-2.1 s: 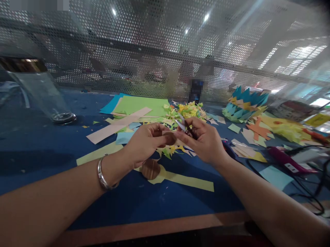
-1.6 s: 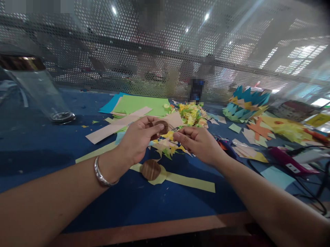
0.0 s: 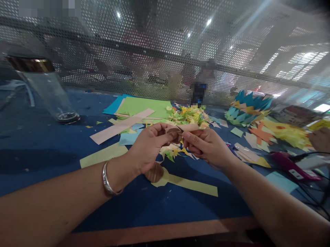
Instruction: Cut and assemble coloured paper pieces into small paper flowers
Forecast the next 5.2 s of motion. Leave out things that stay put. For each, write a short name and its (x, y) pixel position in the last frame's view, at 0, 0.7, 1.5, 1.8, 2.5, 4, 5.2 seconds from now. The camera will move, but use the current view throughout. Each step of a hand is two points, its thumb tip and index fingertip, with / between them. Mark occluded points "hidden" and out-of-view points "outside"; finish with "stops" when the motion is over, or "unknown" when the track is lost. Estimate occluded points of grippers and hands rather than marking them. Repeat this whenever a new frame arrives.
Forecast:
pale pink paper piece: (184, 128) (178, 127) (176, 129) (175, 130) (174, 132) hidden hidden
left hand: (181, 133)/(175, 134) (180, 132)/(168, 121) (180, 135)/(170, 121) (179, 136)/(171, 121) (179, 138)/(171, 122) (180, 131)/(177, 135) (183, 135)/(181, 137)

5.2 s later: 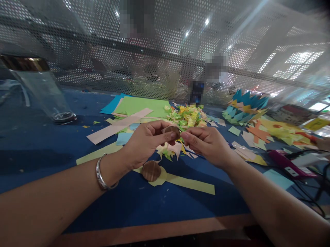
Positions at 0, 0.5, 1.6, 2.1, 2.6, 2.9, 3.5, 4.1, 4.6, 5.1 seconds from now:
left hand: (179, 134)/(178, 136) (179, 135)/(174, 141) (179, 137)/(175, 142) (181, 140)/(171, 147) (180, 140)/(177, 143) (179, 131)/(178, 134) (179, 133)/(180, 136) (180, 135)/(177, 138) stops
right hand: (182, 136)/(188, 148) (183, 136)/(190, 147) (182, 137)/(191, 149) (181, 135)/(191, 144) (180, 138)/(183, 140) (181, 134)/(186, 140) (182, 134)/(188, 148) (183, 135)/(192, 150) (181, 136)/(191, 149) (180, 138)/(183, 140)

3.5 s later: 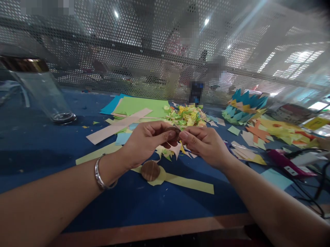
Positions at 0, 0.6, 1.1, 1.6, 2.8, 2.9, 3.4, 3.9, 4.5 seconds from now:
small metal snips: (181, 131) (182, 132) (183, 133) (185, 130) (180, 133) (180, 133) (180, 134) (180, 134) (192, 133)
brown round template disc: (173, 134) (172, 135) (170, 137) (173, 136) (172, 137) (172, 137) (171, 137) (170, 137) (158, 145)
left hand: (178, 133)/(179, 136) (178, 135)/(176, 137) (177, 137)/(176, 141) (179, 136)/(175, 138) (179, 137)/(177, 142) (179, 137)/(177, 142) (179, 137)/(178, 141) (179, 138)/(178, 142) (166, 149)/(168, 144)
right hand: (181, 134)/(187, 147) (181, 135)/(191, 149) (180, 135)/(190, 149) (179, 138)/(182, 140) (177, 138)/(186, 149) (178, 139)/(188, 149) (179, 138)/(190, 149) (179, 139)/(192, 149) (179, 135)/(193, 143)

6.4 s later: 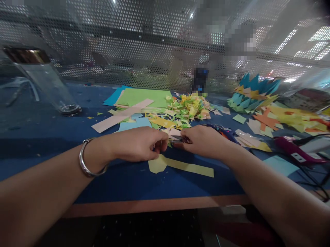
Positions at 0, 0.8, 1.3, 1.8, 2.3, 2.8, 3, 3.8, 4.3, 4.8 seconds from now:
small metal snips: (180, 140) (180, 140) (185, 146) stops
small yellow-green paper cutout: (157, 164) (164, 139) (168, 123) (170, 120) (170, 120) (172, 117) (173, 119) (170, 120) (171, 121) (168, 130)
left hand: (156, 156)/(162, 154) (168, 136)/(165, 135) (170, 124)/(165, 122) (177, 122)/(174, 123) (176, 123)/(172, 114) (176, 125)/(169, 112) (175, 125)/(170, 124) (175, 124)/(167, 116) (175, 123)/(171, 118) (168, 136)/(173, 128)
right hand: (176, 143)/(187, 144) (176, 141)/(187, 141) (175, 132)/(174, 136) (179, 128)/(182, 131) (179, 126)/(181, 129) (176, 124)/(181, 125) (175, 125)/(181, 125) (174, 125)/(180, 124) (173, 129)/(179, 128) (176, 137)/(179, 137)

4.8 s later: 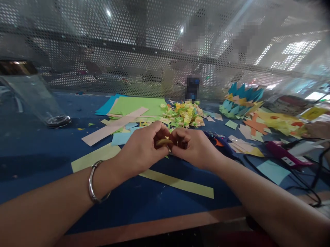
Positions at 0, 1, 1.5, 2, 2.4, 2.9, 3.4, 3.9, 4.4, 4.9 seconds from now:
small yellow-green paper cutout: (164, 142) (166, 143) (167, 147) (163, 138) (165, 136) (168, 135) (168, 134) (166, 139) (164, 144) (165, 150)
left hand: (165, 148)/(169, 139) (164, 148)/(165, 135) (164, 153)/(173, 138) (167, 132)/(164, 135) (171, 134)/(167, 134) (177, 141)/(174, 137) (176, 139)/(173, 138) (172, 143)/(170, 149) (170, 149)/(163, 153) (155, 152)/(154, 149)
right hand: (173, 148)/(176, 149) (173, 149)/(177, 148) (175, 151)/(178, 150) (174, 142)/(173, 141) (172, 140)/(170, 142) (174, 136)/(174, 136) (173, 136)/(173, 133) (172, 140)/(172, 140) (168, 145)/(173, 146) (171, 149)/(175, 152)

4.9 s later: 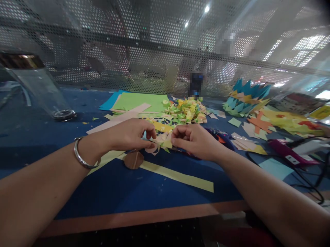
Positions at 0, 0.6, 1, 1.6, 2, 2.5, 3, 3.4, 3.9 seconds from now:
pale pink paper piece: (152, 146) (157, 139) (166, 134) (168, 134) (168, 134) (169, 134) (170, 134) (171, 133) (170, 137)
small yellow-green paper cutout: (167, 143) (164, 153) stops
left hand: (157, 146)/(156, 143) (162, 137)/(160, 137) (169, 132)/(166, 133) (174, 137)/(170, 134) (173, 137)/(170, 134) (167, 137)/(166, 138) (169, 139)/(168, 139) (162, 137)/(160, 137) (167, 142)/(168, 141)
right hand: (172, 143)/(176, 146) (170, 147)/(170, 144) (171, 139)/(170, 141) (174, 135)/(177, 136) (174, 135)/(175, 137) (173, 137)/(174, 139) (176, 140)/(177, 141) (178, 139)/(181, 140) (177, 146)/(179, 145)

